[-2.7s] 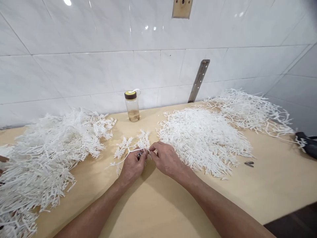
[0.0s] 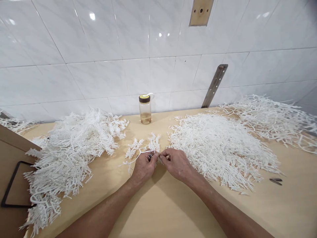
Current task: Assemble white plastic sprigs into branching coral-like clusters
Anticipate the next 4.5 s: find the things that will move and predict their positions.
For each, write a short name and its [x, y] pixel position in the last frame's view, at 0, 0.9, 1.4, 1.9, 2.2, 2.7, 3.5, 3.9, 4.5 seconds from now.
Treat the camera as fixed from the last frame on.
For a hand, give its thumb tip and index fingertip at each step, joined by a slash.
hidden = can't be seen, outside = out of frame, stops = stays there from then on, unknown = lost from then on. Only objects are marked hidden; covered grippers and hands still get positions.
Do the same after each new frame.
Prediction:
right hand: [162, 156]/[160, 160] [161, 156]/[161, 160] [172, 149]/[172, 149] [162, 154]/[161, 156] [163, 156]/[163, 160] [170, 151]/[170, 153] [163, 156]/[164, 161] [166, 156]/[167, 161] [176, 149]/[173, 149]

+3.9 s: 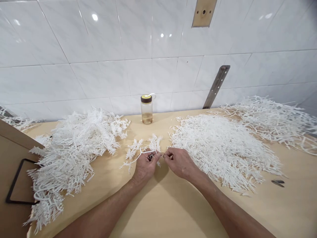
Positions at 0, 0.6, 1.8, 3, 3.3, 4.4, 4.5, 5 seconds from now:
right hand: [167, 156]/[168, 161] [177, 149]/[175, 149] [165, 157]/[166, 161] [163, 149]/[165, 154] [161, 152]/[162, 156] [159, 155]/[161, 154] [160, 154]/[161, 153] [161, 152]/[164, 152]

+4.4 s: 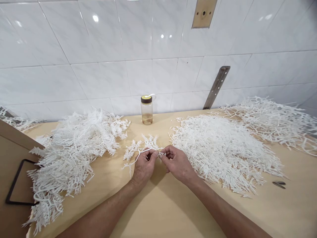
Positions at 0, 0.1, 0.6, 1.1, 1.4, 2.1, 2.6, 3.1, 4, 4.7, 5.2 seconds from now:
small white plastic sprig: hidden hidden hidden hidden hidden hidden [181, 144] [161, 154] [164, 158] hidden hidden
left hand: [158, 151]/[158, 158] [159, 151]/[159, 156] [161, 152]/[158, 160] [160, 151]/[157, 162] [163, 154]/[158, 162] [163, 155]/[156, 163] [162, 154]/[158, 162] [159, 150]/[157, 156] [163, 155]/[158, 165] [161, 151]/[157, 161] [161, 151]/[159, 158]
right hand: [159, 156]/[161, 154] [160, 155]/[161, 153] [161, 153]/[164, 153] [164, 154]/[164, 153] [167, 152]/[165, 152] [167, 151]/[165, 154] [180, 145]/[177, 144] [164, 152]/[164, 157] [166, 154]/[165, 157] [171, 149]/[168, 149] [161, 153]/[162, 159]

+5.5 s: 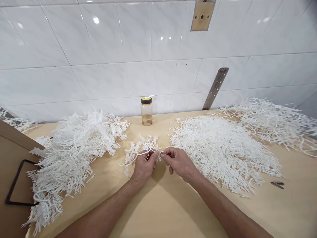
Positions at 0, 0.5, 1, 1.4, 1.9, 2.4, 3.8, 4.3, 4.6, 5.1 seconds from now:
small white plastic sprig: hidden hidden hidden [185, 143] [159, 154] [160, 155] hidden hidden hidden hidden
right hand: [161, 155]/[163, 159] [164, 156]/[162, 158] [162, 159]/[162, 160] [183, 144]/[182, 143] [157, 156]/[159, 161] [157, 155]/[162, 162] [166, 154]/[165, 155] [159, 152]/[161, 160] [159, 155]/[163, 161] [160, 159]/[161, 161]

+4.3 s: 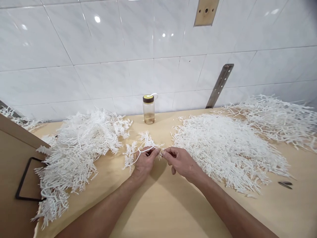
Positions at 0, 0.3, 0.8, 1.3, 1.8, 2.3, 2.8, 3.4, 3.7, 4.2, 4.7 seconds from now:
white branching plastic cluster: [141, 149] [142, 149] [143, 149] [142, 157] [141, 148] [142, 147] [142, 148] [143, 147] [144, 147] [143, 148] [148, 154]
small white plastic sprig: hidden hidden hidden hidden hidden hidden hidden hidden hidden [191, 137] [164, 152]
left hand: [160, 148]/[158, 157] [161, 149]/[161, 155] [165, 152]/[163, 157] [161, 153]/[161, 155] [161, 148]/[160, 155] [162, 149]/[162, 155] [163, 150]/[160, 157] [165, 150]/[163, 158] [163, 149]/[162, 156] [161, 149]/[162, 151] [172, 158]/[167, 165]
right hand: [162, 151]/[164, 159] [162, 153]/[166, 159] [163, 157]/[164, 160] [163, 158]/[164, 160] [176, 146]/[175, 146] [159, 153]/[160, 160] [158, 155]/[157, 161] [159, 160]/[162, 164] [159, 161]/[161, 164] [189, 139]/[187, 136] [165, 152]/[166, 156]

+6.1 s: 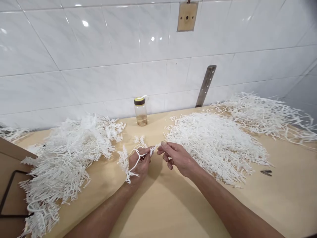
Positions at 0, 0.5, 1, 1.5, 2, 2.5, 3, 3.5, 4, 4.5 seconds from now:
left hand: [153, 151]/[154, 149] [154, 155]/[160, 149] [153, 150]/[156, 146] [156, 151]/[154, 158] [156, 152]/[155, 159] [158, 153]/[156, 161] [160, 155]/[157, 163] [157, 153]/[155, 161] [156, 151]/[155, 159] [157, 154]/[153, 163]
right hand: [161, 142]/[159, 151] [158, 146]/[161, 155] [157, 153]/[162, 157] [156, 155]/[161, 160] [162, 149]/[163, 148] [162, 152]/[160, 156] [164, 153]/[162, 157] [176, 142]/[175, 144] [160, 153]/[158, 153] [164, 149]/[165, 154]

